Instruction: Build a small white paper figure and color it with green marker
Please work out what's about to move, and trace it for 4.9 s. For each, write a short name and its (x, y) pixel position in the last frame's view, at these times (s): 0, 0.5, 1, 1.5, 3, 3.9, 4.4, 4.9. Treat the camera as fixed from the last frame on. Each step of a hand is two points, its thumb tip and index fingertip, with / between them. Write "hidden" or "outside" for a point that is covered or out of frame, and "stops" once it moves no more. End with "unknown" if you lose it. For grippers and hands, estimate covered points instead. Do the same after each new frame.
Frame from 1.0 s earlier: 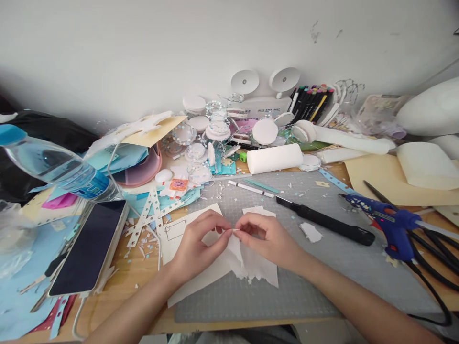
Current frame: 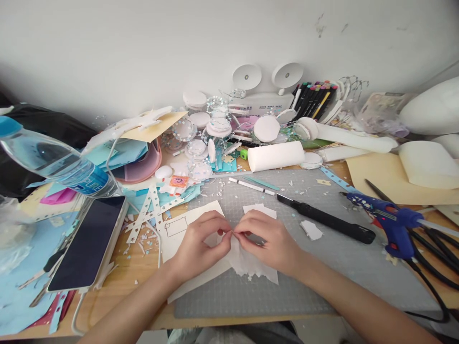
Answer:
narrow white paper strip: (232, 231) (233, 230) (235, 227) (234, 229) (237, 228) (239, 234) (233, 223) (227, 241)
left hand: (229, 233)/(234, 238) (231, 227)/(233, 235) (232, 228)/(233, 237) (231, 226)/(231, 237) (233, 225)/(229, 238) (226, 217)/(224, 229) (210, 224)/(212, 208) (224, 235)/(218, 239)
right hand: (239, 234)/(236, 240) (244, 238)/(234, 243) (239, 230)/(240, 233) (241, 231)/(237, 234) (242, 232)/(239, 235) (242, 236)/(242, 240) (236, 232)/(238, 234) (234, 246)/(234, 241)

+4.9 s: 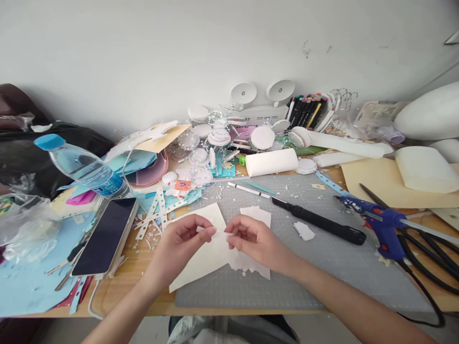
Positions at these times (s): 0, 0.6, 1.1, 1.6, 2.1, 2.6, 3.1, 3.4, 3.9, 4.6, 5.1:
narrow white paper strip: (221, 235) (219, 246) (229, 262) (185, 237) (191, 210) (201, 224) (227, 214) (237, 214) stops
left hand: (218, 229)/(214, 233) (225, 248)/(223, 250) (228, 260)/(227, 269) (185, 230)/(186, 243) (189, 209)/(193, 212) (201, 215)/(202, 224) (228, 214)/(230, 231) (238, 214)/(237, 232) (235, 216)/(232, 229) (231, 218)/(237, 215) (231, 217)/(238, 215)
right hand: (227, 239)/(228, 236) (227, 245)/(230, 247) (234, 263)/(237, 265) (211, 256)/(192, 249) (261, 231)/(249, 218) (283, 235)/(267, 224) (250, 216)/(241, 211) (240, 212)/(240, 210) (242, 214)/(246, 213) stops

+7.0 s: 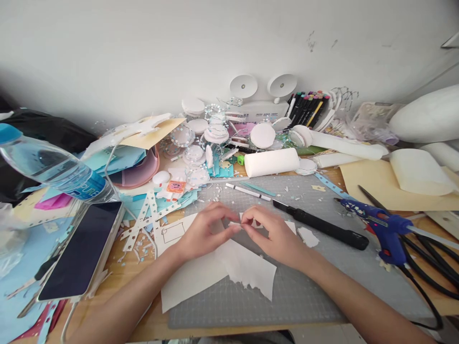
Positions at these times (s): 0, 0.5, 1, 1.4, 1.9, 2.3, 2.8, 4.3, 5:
narrow white paper strip: (236, 225) (239, 226) (238, 230) hidden hidden hidden (253, 220) (241, 233) (236, 213)
left hand: (237, 226)/(239, 222) (236, 225)/(240, 228) (237, 230)/(241, 234) (238, 231)/(241, 232) (235, 230)/(239, 237) (234, 221)/(234, 229) (210, 218)/(212, 222) (238, 226)/(238, 236) (237, 214)/(234, 222)
right hand: (247, 225)/(246, 230) (244, 230)/(246, 233) (244, 232)/(244, 235) (243, 231)/(243, 234) (244, 231)/(244, 241) (247, 234)/(246, 242) (252, 215)/(252, 218) (247, 234)/(250, 227) (262, 217)/(252, 219)

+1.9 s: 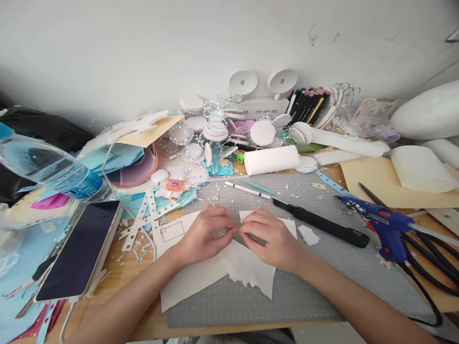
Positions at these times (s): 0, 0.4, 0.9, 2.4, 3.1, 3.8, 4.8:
narrow white paper strip: hidden hidden (253, 219) (240, 231) (235, 212) (242, 216) (242, 217)
left hand: (235, 228)/(238, 236) (234, 220)/(233, 228) (209, 217)/(211, 221) (237, 225)/(237, 235) (237, 212)/(234, 221) (238, 217)/(233, 225) (241, 250)/(248, 230)
right hand: (244, 230)/(243, 240) (246, 233)/(246, 241) (252, 214)/(251, 217) (247, 233)/(250, 226) (262, 215)/(251, 218) (261, 221)/(242, 221) (262, 227)/(241, 229)

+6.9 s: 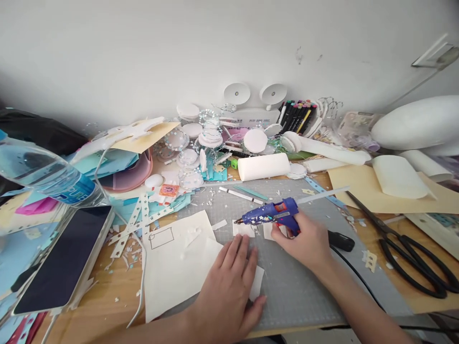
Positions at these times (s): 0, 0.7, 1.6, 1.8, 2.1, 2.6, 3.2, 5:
blue hot glue gun: (278, 215) (276, 219) (275, 221) (275, 221) (277, 222) (280, 222) (280, 224) (354, 215)
right hand: (275, 224)/(280, 218) (277, 224)/(281, 219) (275, 225)/(282, 225) (276, 225)/(283, 226) (277, 225)/(284, 228) (277, 225)/(287, 230) (276, 225)/(284, 223) (310, 311)/(294, 290)

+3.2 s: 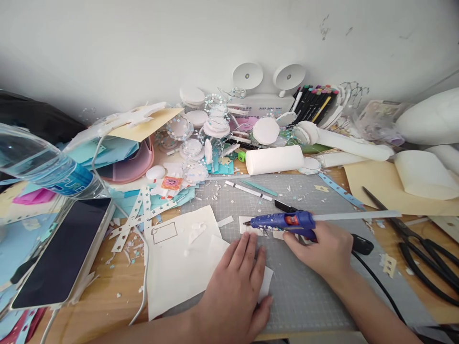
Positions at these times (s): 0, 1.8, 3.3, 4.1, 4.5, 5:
blue hot glue gun: (293, 223) (376, 216) stops
narrow white paper strip: (225, 221) (225, 221) (227, 227) (230, 228) (228, 225) (236, 226)
small white paper rectangle: (250, 226) (250, 226) (250, 228) (255, 219) (255, 218) (253, 224)
right hand: (288, 224)/(296, 222) (329, 323)/(311, 298) (255, 224)/(256, 224) (259, 214)/(259, 212) (259, 214)/(259, 213) (258, 220)/(255, 222)

